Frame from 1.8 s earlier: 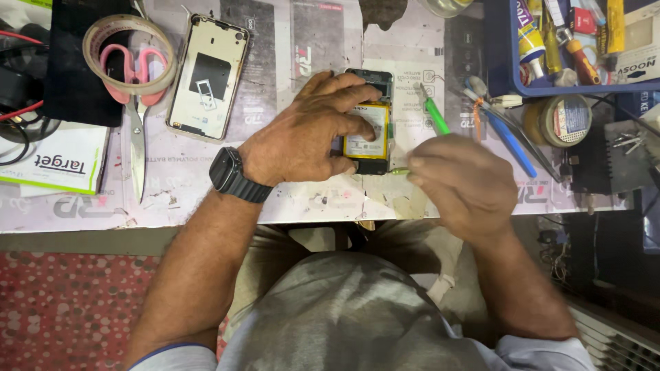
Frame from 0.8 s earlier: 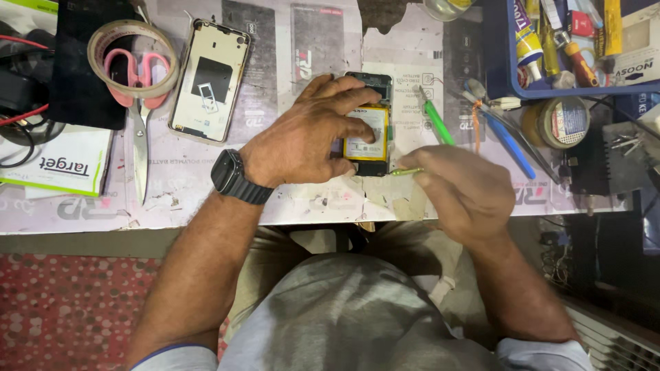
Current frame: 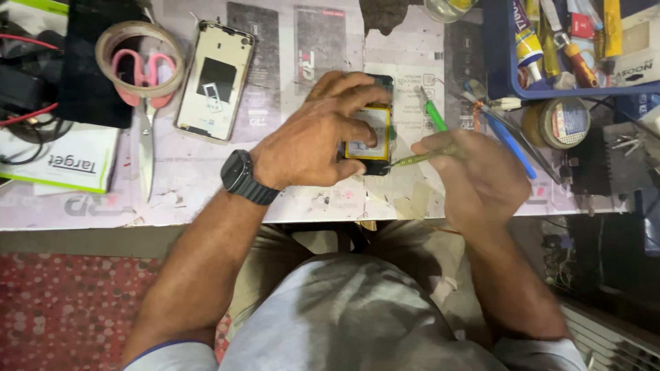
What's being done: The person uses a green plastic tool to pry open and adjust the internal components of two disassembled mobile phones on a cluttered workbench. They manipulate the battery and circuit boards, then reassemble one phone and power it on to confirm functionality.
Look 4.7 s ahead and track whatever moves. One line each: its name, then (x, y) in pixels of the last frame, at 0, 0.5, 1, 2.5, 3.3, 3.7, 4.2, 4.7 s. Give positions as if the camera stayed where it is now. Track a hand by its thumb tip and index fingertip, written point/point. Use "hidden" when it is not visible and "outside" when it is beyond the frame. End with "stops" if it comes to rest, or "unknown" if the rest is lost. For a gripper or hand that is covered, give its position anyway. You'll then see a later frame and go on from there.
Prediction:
green plastic pry tool: (435, 116) (435, 116) (435, 116) (435, 116) (457, 158) (452, 158) (436, 133) (448, 128)
thin yellow-green screwdriver: (425, 157) (415, 139) (449, 140) hidden (509, 169) stops
black phone speaker module: (375, 168) (375, 168) (375, 168) (375, 168) (375, 168) (375, 168) (375, 168) (361, 181)
left hand: (355, 172)/(373, 149) (359, 163)/(365, 161) (208, 118)/(210, 119) (344, 195)/(346, 154) (344, 188)/(346, 172) (344, 188)/(346, 171) (348, 191)/(350, 167) (347, 189)/(347, 179)
right hand: (438, 158)/(454, 131) (426, 141)/(447, 112) (465, 141)/(492, 117) (442, 149)/(434, 128) (417, 170)/(415, 156) (416, 172)/(408, 160) (416, 146)/(406, 140) (425, 138)/(415, 131)

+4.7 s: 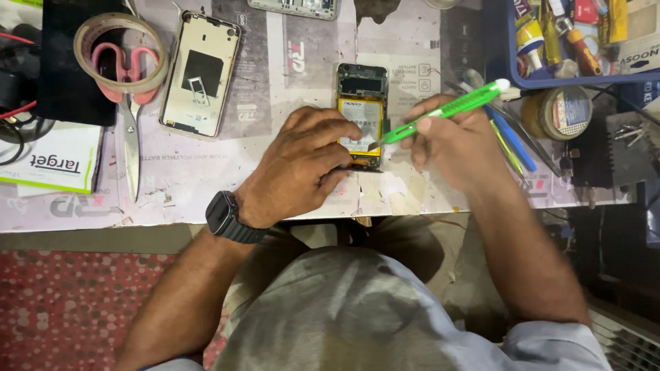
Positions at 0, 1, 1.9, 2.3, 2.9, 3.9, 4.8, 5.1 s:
green plastic pry tool: (445, 111) (433, 150) (427, 125) stops
small white feature phone without back cover: (294, 4) (294, 4) (294, 4) outside outside (345, 186) (339, 188) (336, 188)
black phone speaker module: (359, 168) (319, 172) (194, 116) stops
left hand: (345, 176)/(345, 167) (281, 184)/(283, 182) (162, 132)/(167, 125) (258, 175)/(259, 166) (262, 154)/(250, 133) (328, 208)/(318, 152) (327, 224)/(313, 159) (326, 224)/(310, 160)
right hand: (425, 124)/(414, 117) (437, 143)/(422, 126) (434, 126)/(423, 112) (336, 32)/outside (321, 25)/(325, 19) (381, 195)/(368, 153) (392, 178)/(381, 133) (392, 180)/(381, 133)

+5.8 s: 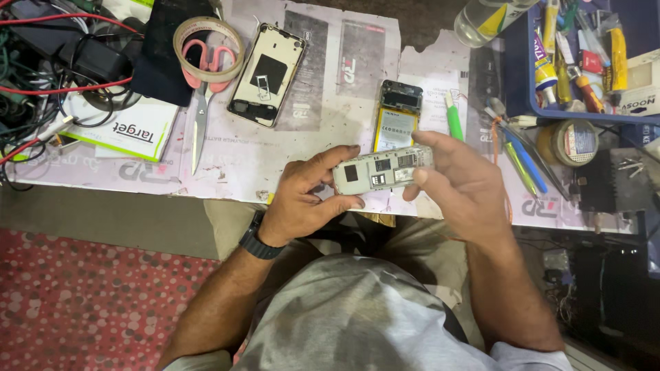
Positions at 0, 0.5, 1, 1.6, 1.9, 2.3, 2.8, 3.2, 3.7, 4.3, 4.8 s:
right hand: (418, 175)/(415, 136) (412, 176)/(413, 147) (412, 178)/(413, 151) (413, 178)/(413, 150) (410, 178)/(411, 150) (410, 179)/(412, 153) (410, 179)/(410, 153) (410, 180)/(410, 154) (415, 180)/(415, 154) (395, 181)/(396, 155) (376, 185)/(386, 153)

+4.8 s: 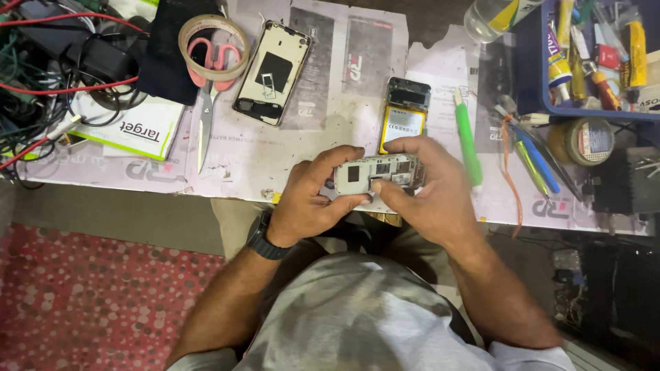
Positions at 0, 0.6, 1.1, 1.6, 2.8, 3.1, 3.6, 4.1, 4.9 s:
green plastic pry tool: (468, 142) (468, 142) (468, 142) (468, 142) (468, 142) (468, 142) (470, 130) (585, 200) (431, 205)
thin yellow-green screwdriver: (532, 168) (532, 168) (532, 168) (532, 168) (506, 170) (508, 171) hidden hidden (520, 168)
small white feature phone without back cover: (376, 174) (377, 173) (364, 176) (356, 172) (351, 168) (351, 169) (368, 169) (378, 179) (354, 180)
left hand: (366, 200)/(357, 151) (369, 198)/(359, 149) (353, 197)/(347, 152) (347, 196)/(337, 149) (344, 192)/(333, 144) (343, 193)/(333, 146) (360, 193)/(349, 147) (362, 205)/(361, 155) (343, 213)/(364, 155)
right hand: (380, 183)/(391, 151) (384, 180)/(388, 158) (401, 179)/(403, 155) (584, 199)/(590, 185) (517, 183)/(523, 175) (498, 176)/(510, 163) (464, 149)/(483, 149) (530, 178)/(532, 150) (390, 205)/(406, 185)

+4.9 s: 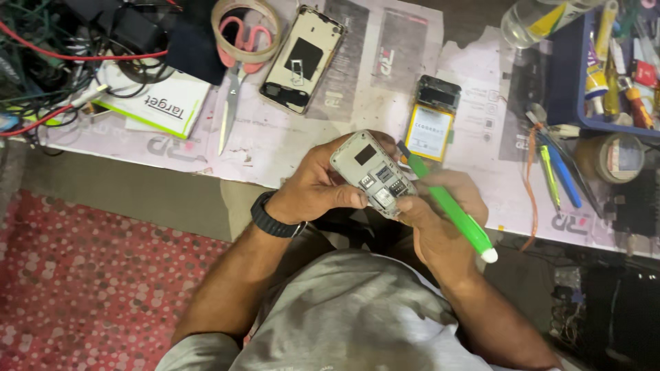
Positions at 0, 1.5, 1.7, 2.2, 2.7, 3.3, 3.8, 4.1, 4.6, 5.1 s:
green plastic pry tool: (450, 206) (472, 193) (470, 191) (470, 186) (468, 186) (454, 194) (453, 194) (456, 188) (455, 184) (445, 198)
small white feature phone without back cover: (374, 174) (387, 167) stops
left hand: (364, 205)/(389, 149) (368, 144)/(404, 161) (367, 143)/(403, 161) (370, 144)/(403, 165) stops
right hand: (406, 203)/(425, 185) (421, 179)/(427, 168) (419, 178)/(424, 167) (420, 177)/(423, 167) (423, 176)/(425, 165) (413, 176)/(422, 166) (413, 176)/(420, 167) (416, 177)/(421, 166) (417, 177)/(419, 166) (410, 183)/(420, 171)

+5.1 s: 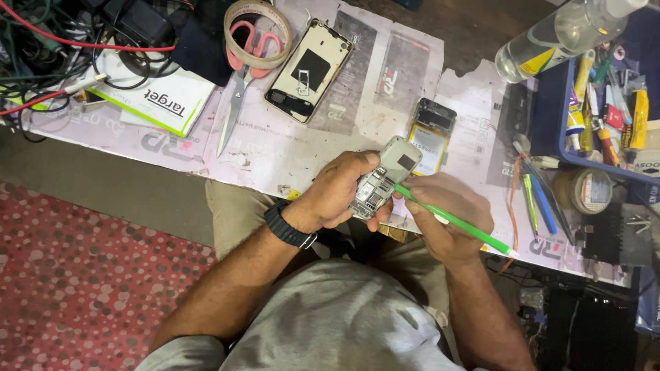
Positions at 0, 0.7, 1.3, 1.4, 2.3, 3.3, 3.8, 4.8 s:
green plastic pry tool: (452, 220) (447, 215) (495, 211) (519, 226) (525, 179) stops
small white feature phone without back cover: (385, 177) (382, 176) (380, 170) (377, 170) (369, 164) (396, 181) (398, 191) (399, 197)
left hand: (372, 154)/(396, 183) (369, 154)/(395, 179) (362, 147)/(394, 171) (357, 148)/(389, 170) (356, 179)/(383, 139) (389, 206)/(388, 133) (384, 211)/(390, 155) (387, 216)/(397, 158)
right hand: (409, 199)/(419, 189) (403, 202)/(408, 191) (463, 204)/(464, 189) (475, 195)/(478, 185) (451, 203)/(460, 187) (401, 196)/(409, 177) (406, 207)/(415, 183) (401, 209)/(405, 189)

